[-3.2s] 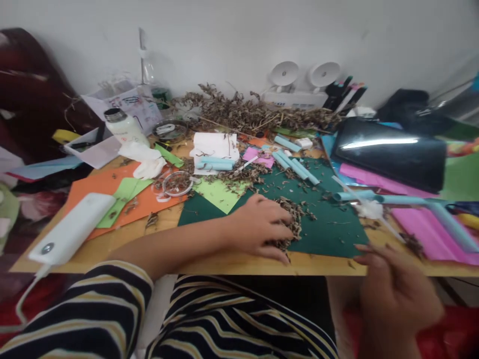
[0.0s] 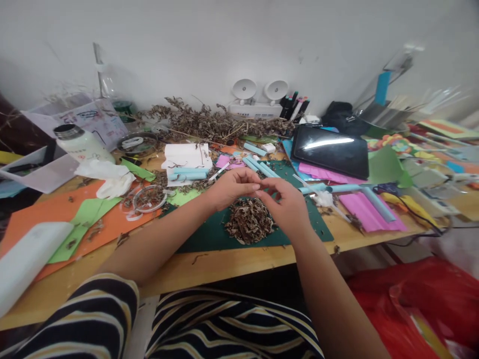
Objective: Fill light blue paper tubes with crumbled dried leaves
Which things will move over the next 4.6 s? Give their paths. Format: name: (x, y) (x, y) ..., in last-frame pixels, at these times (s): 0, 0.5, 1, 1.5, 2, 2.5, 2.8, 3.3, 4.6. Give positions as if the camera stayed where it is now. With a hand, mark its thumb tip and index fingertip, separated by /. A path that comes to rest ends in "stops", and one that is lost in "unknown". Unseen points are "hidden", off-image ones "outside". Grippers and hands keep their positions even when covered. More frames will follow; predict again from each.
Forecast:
small dried leaf sprig: hidden hidden hidden (234, 175) (234, 171) (263, 189) (263, 189) (271, 192) hidden
left hand: (260, 187)/(256, 182) (261, 198)/(257, 196) (232, 186)/(237, 176) (234, 171)/(233, 171) (236, 169)/(233, 168) (263, 187)/(255, 188) (263, 182)/(260, 188) (262, 190)/(263, 191) (248, 186)/(247, 182)
right hand: (260, 193)/(260, 185) (272, 195)/(271, 197) (289, 232)/(287, 243) (276, 225)/(277, 219) (265, 211)/(278, 193) (255, 197)/(258, 184) (267, 196)/(265, 185) (279, 197)/(275, 197) (275, 223)/(277, 214)

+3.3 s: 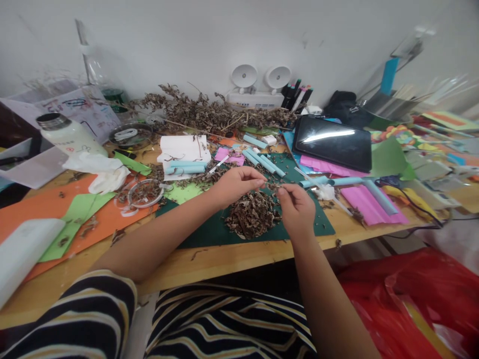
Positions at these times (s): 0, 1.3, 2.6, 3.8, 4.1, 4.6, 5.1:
pile of crumbled dried leaves: (252, 214) (252, 214) (252, 214) (252, 214) (252, 214) (254, 215) (254, 204)
left hand: (264, 184)/(264, 184) (248, 179)/(247, 176) (220, 208)/(234, 193) (239, 213)/(246, 193) (229, 192)/(234, 184) (244, 252)/(248, 200) (254, 235)/(264, 207)
right hand: (281, 190)/(276, 191) (276, 217)/(278, 209) (314, 215)/(307, 198) (286, 198)/(276, 190) (287, 203)/(280, 193) (267, 239)/(271, 197) (247, 220)/(251, 193)

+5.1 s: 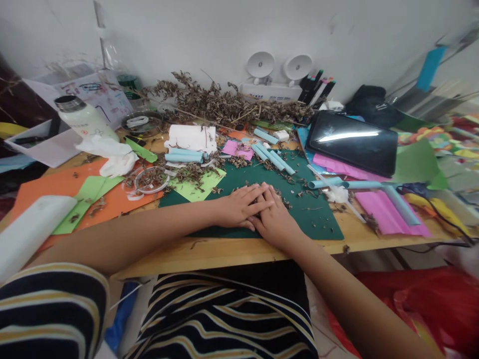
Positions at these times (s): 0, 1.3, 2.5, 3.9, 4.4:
light blue paper tube: (326, 182) (326, 182) (249, 211) (256, 213) (261, 211)
pile of crumbled dried leaves: (258, 199) (251, 175) stops
left hand: (255, 231)/(268, 203) (239, 223)/(247, 207) (251, 211)/(250, 204) stops
right hand: (249, 215)/(256, 188) (313, 173)/(313, 168) (255, 176)/(256, 168) (244, 204)/(243, 201) (247, 199)/(243, 201)

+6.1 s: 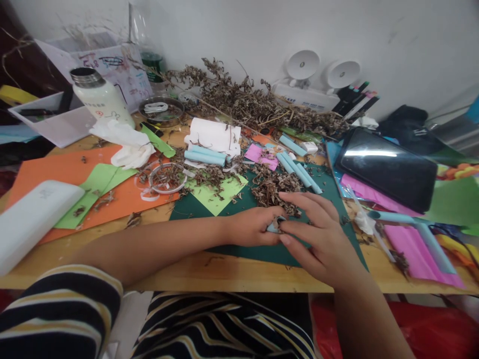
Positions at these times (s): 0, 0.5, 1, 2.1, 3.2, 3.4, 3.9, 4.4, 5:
clump of dried leaves: hidden hidden hidden (287, 184) (324, 177) (282, 207) (276, 212) (278, 214) (278, 218)
left hand: (286, 242)/(282, 230) (287, 239)/(278, 229) (286, 244)/(285, 231) (288, 239)/(279, 228) (288, 239)/(279, 228) (288, 240)/(286, 232) (287, 238)/(292, 232) (285, 237)/(284, 236) (281, 241)/(285, 239)
right hand: (285, 234)/(280, 231) (291, 225)/(287, 222) (285, 242)/(279, 233) (277, 192)/(288, 173) (316, 184)/(318, 184) (291, 211)/(294, 201) (293, 227)/(282, 225) (293, 228)/(284, 229) (295, 231)/(284, 234)

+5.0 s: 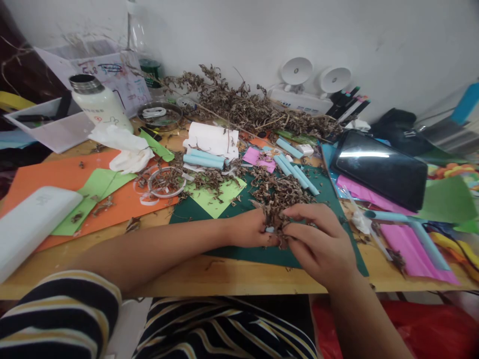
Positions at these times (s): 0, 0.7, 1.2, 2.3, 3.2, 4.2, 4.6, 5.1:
few dried leaf pieces: hidden hidden hidden (202, 274) (202, 274) (202, 274) (202, 274) (186, 270)
left hand: (281, 243)/(285, 240) (279, 240)/(282, 243) (277, 238)/(278, 242) (290, 241)/(280, 235) (287, 241)/(286, 238) (287, 246)/(282, 233) stops
right hand: (295, 232)/(284, 235) (308, 221)/(303, 216) (289, 232)/(285, 229) (311, 215)/(302, 221) (278, 216)/(269, 214) (273, 239)/(274, 239) (223, 289)/(224, 276) (189, 275)/(194, 267)

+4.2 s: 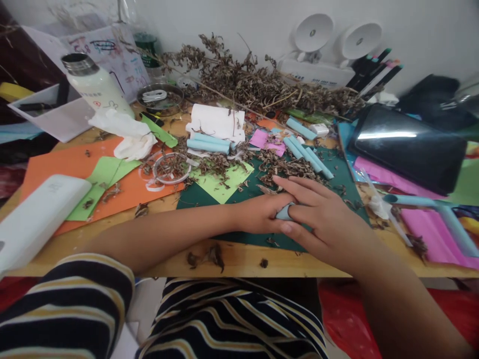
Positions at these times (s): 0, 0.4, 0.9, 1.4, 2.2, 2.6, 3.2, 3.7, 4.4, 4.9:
few dried leaf pieces: (210, 257) (210, 257) (194, 254) (312, 204) (291, 205) (292, 206) (295, 200) (294, 204) hidden hidden
right hand: (283, 223)/(283, 224) (230, 272)/(231, 260) (196, 258)/(201, 251) (317, 207)/(318, 205) (295, 218)/(287, 211) (299, 215)/(295, 203) (288, 220)/(284, 214) (306, 209)/(303, 200) (295, 231)/(290, 223) (285, 210)/(278, 209)

